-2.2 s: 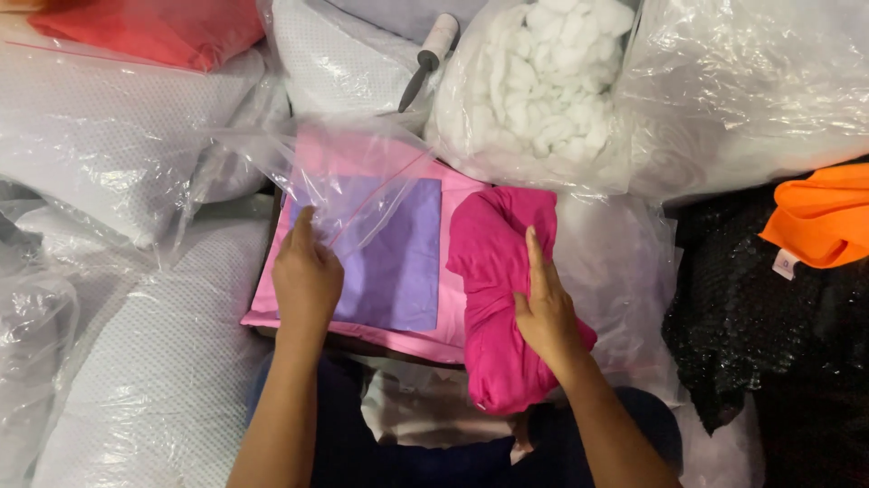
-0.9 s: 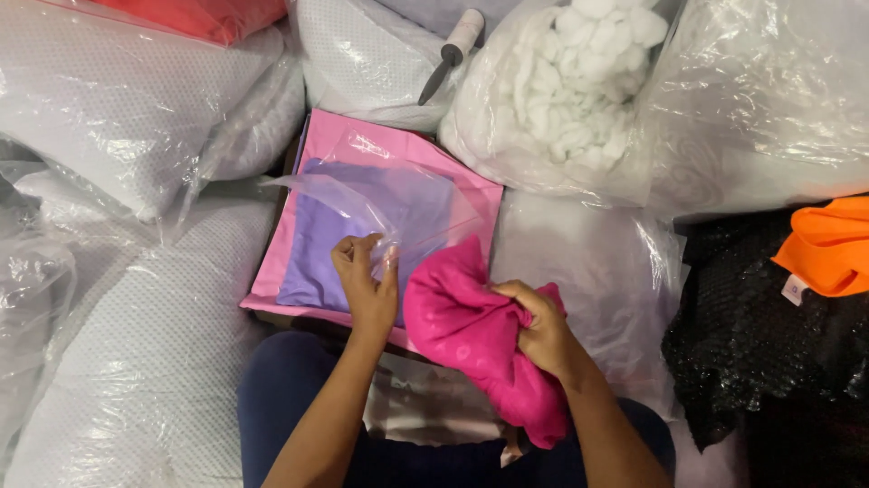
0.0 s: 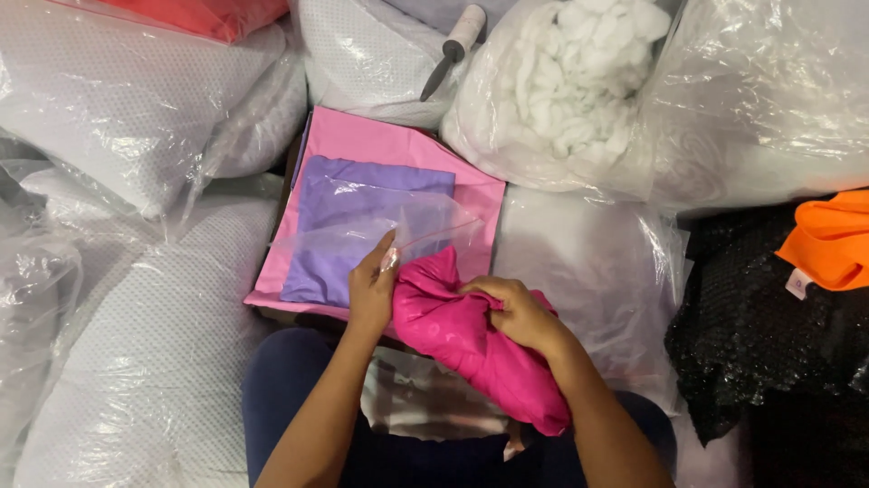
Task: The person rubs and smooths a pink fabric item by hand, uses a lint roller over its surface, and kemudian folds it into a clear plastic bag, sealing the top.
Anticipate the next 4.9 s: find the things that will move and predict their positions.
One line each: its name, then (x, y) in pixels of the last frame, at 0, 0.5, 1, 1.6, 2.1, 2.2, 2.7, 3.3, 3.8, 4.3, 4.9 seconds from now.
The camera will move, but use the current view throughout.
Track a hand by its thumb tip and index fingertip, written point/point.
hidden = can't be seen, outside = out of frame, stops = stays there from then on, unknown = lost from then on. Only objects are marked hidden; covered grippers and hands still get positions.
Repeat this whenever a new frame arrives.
magenta fabric cushion: (478, 339) (488, 323) (484, 323) (456, 309) (440, 297) (427, 291) (441, 274) (442, 266) (456, 250) (456, 241) (458, 260)
clear zip plastic bag: (387, 230) (408, 224) (419, 216) (403, 217) (392, 205) (366, 195) (400, 211) (420, 228) (447, 247) (456, 254) (458, 266)
left hand: (398, 254)/(397, 235) (453, 290)/(436, 249) (436, 291)/(408, 265) (447, 273)/(411, 247) (432, 255)/(387, 229) (406, 257)/(355, 245) (416, 268)/(396, 247) (441, 292)/(423, 263) (481, 331)/(453, 267) (494, 354)/(483, 295) (450, 316)/(446, 275)
right hand: (482, 313)/(460, 295) (492, 286)/(488, 253) (480, 286)/(499, 253) (460, 303)/(482, 250) (456, 321)/(480, 262) (454, 340)/(474, 255) (479, 305)/(472, 262) (459, 315)/(477, 272) (479, 278)/(503, 238) (476, 276)/(496, 234) (435, 301)/(494, 243)

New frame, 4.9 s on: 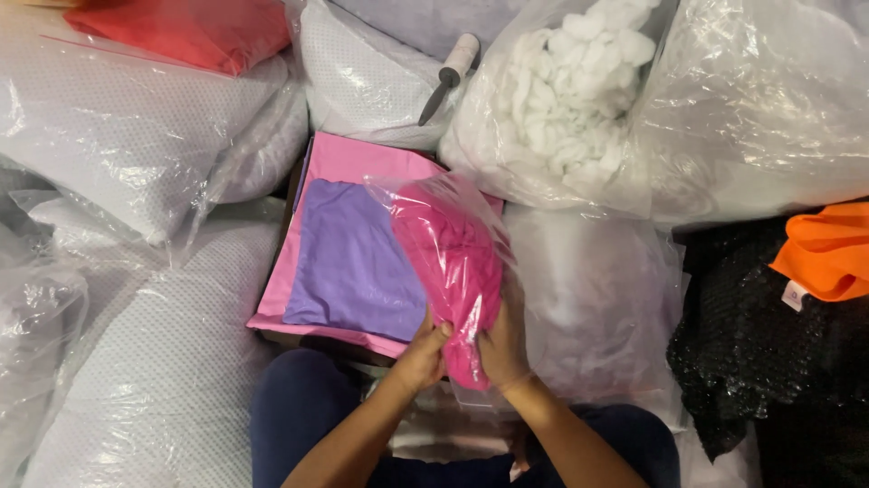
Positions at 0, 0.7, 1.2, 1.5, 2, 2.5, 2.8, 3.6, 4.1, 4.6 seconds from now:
magenta fabric cushion: (455, 271) (438, 268) (458, 275) (457, 281) (468, 300) (468, 301) (489, 316) (488, 326) stops
clear zip plastic bag: (455, 278) (441, 275) (458, 279) (457, 283) (468, 300) (468, 301) (489, 316) (488, 326) stops
left hand: (448, 327)/(444, 287) (394, 272)/(393, 247) (407, 282)/(409, 250) (407, 279)/(400, 241) (426, 283)/(406, 235) (435, 292)/(413, 244) (466, 312)/(441, 259) (477, 321)/(462, 278) (451, 297)/(439, 259) (437, 282)/(438, 256)
right hand: (433, 312)/(488, 254) (443, 332)/(460, 282) (444, 330)/(453, 299) (470, 317)/(467, 305) (461, 326)/(455, 301) (464, 318)/(443, 279) (482, 305)/(499, 249) (455, 306)/(442, 269) (455, 320)/(435, 270) (454, 321)/(438, 276)

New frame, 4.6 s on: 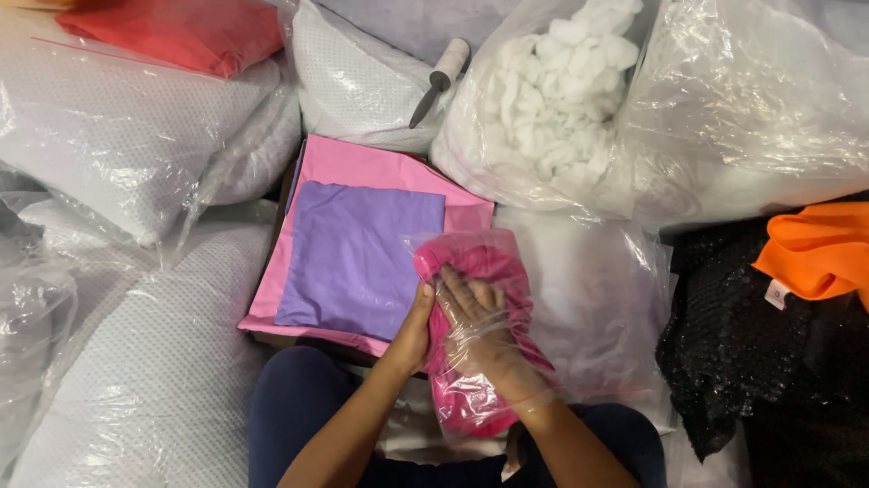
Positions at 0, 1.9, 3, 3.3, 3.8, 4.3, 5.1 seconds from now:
magenta fabric cushion: (479, 332) (483, 332) (451, 293) (451, 281) (444, 275) stops
clear zip plastic bag: (479, 332) (483, 332) (451, 297) (450, 288) (444, 282) (443, 277) (442, 269)
left hand: (434, 286)/(435, 261) (434, 286)/(437, 266) (363, 267)/(392, 246) (416, 305)/(425, 289) (408, 285)/(432, 287) (423, 307)/(437, 304) (439, 318)/(384, 291)
right hand: (450, 325)/(434, 281) (446, 320)/(438, 291) (435, 342)/(448, 291) (439, 331)/(440, 285) (432, 344)/(446, 291) (430, 349)/(428, 304) (503, 286)/(516, 269)

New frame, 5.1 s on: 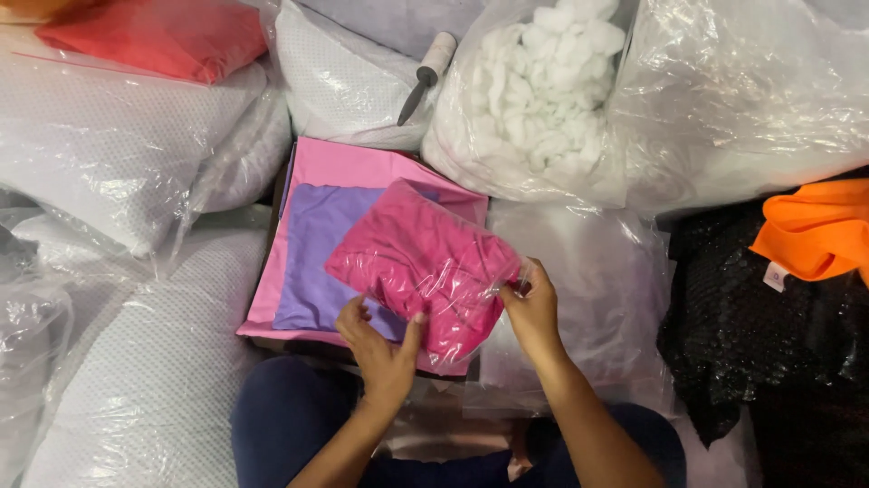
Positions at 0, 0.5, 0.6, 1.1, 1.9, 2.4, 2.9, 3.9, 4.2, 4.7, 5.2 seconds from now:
magenta fabric cushion: (428, 268) (419, 264) (414, 265) (402, 267) (400, 273) (407, 283) (448, 290) (440, 299) (437, 297) (440, 297) (444, 292)
clear zip plastic bag: (428, 268) (419, 258) (411, 259) (402, 267) (403, 275) (404, 273) (441, 283) (437, 300) (433, 297) (435, 297) (442, 292)
left hand: (426, 317)/(369, 294) (458, 321)/(462, 305) (451, 314)/(455, 297) (466, 321)/(471, 303) (463, 350)/(475, 324) (389, 283)/(408, 278) (361, 275)/(380, 243) (371, 257)/(364, 270) (374, 265)/(369, 269) stops
right hand: (490, 282)/(502, 264) (499, 277)/(521, 262) (494, 289)/(518, 287) (447, 314)/(433, 282) (423, 321)/(419, 279) (515, 322)/(543, 258) (468, 300)/(509, 251) (465, 282)/(485, 251) (454, 291)/(468, 254) (444, 302)/(446, 263) (414, 246)/(420, 225)

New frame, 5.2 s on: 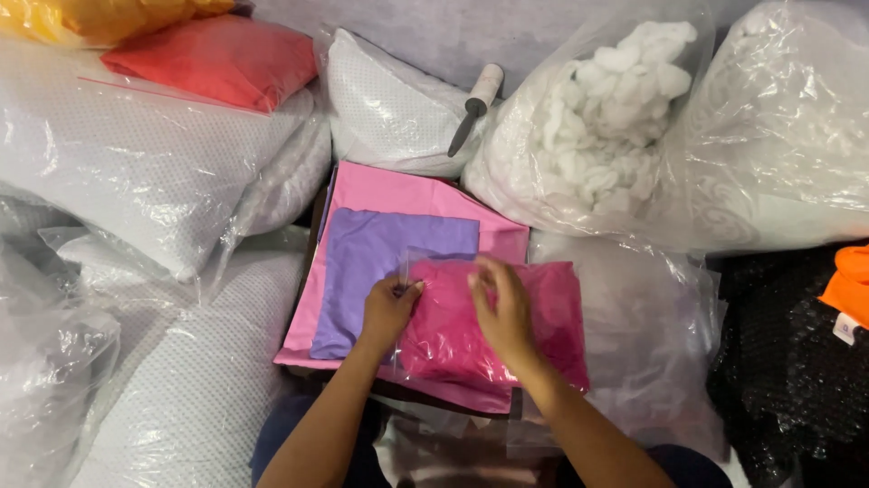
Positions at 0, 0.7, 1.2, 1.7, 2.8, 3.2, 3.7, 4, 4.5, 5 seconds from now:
magenta fabric cushion: (492, 323) (497, 321) (491, 311) (507, 299) (459, 281) (450, 288) (461, 323) (457, 310) (466, 311) (464, 287)
clear zip plastic bag: (489, 323) (494, 321) (488, 311) (504, 298) (454, 283) (447, 289) (458, 323) (454, 311) (462, 313) (464, 287)
lint roller: (477, 107) (448, 183) (560, 312) (517, 379) (585, 321) (538, 321) (515, 294) (560, 312) (498, 103) (491, 106)
left hand: (424, 289)/(416, 292) (436, 277)/(417, 269) (424, 281)/(429, 278) (412, 271)/(424, 284) (384, 325)/(395, 292) (397, 304)/(385, 295) (426, 327)/(400, 290) (375, 284)/(365, 285) (410, 300)/(405, 287) (434, 267)/(406, 261)
right hand: (469, 278)/(476, 255) (446, 242)/(448, 238) (556, 366)/(566, 365) (533, 421)/(540, 402) (574, 359)/(580, 358) (541, 367)/(549, 354) (523, 338)/(530, 328) (555, 353)/(562, 344) (478, 160)/(507, 149) (458, 397)/(471, 320)

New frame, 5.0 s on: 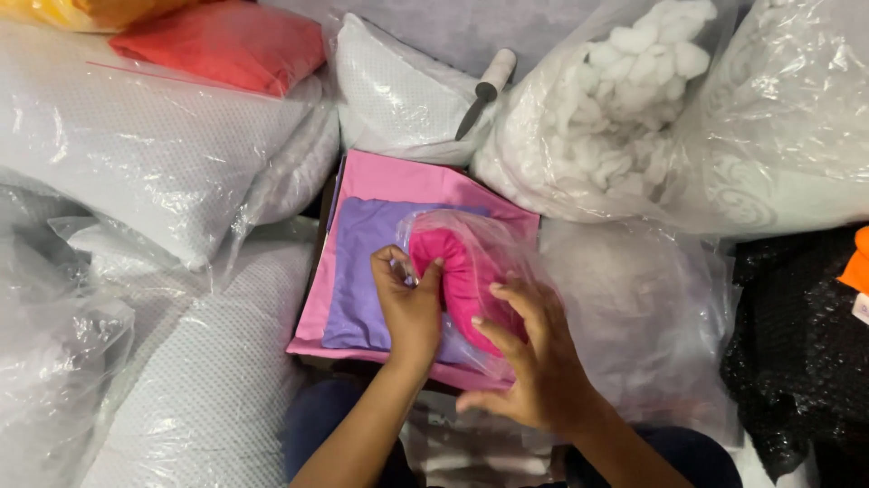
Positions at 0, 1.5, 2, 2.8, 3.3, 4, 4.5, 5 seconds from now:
magenta fabric cushion: (468, 285) (518, 295) (519, 294) (517, 294) (522, 299) (531, 300) stops
clear zip plastic bag: (468, 285) (508, 268) (509, 267) (508, 267) (518, 287) (527, 290) stops
left hand: (438, 266)/(411, 259) (560, 294)/(561, 277) (563, 298)/(570, 278) (573, 308)/(574, 281) (559, 309)/(542, 288) (570, 312)/(562, 285) (560, 294)/(557, 277) (558, 290)/(555, 277)
right hand: (465, 394)/(478, 317) (593, 285)/(592, 276) (596, 287)/(595, 277) (603, 283)/(597, 286) (607, 301)/(613, 290) (606, 298)/(616, 283) stops

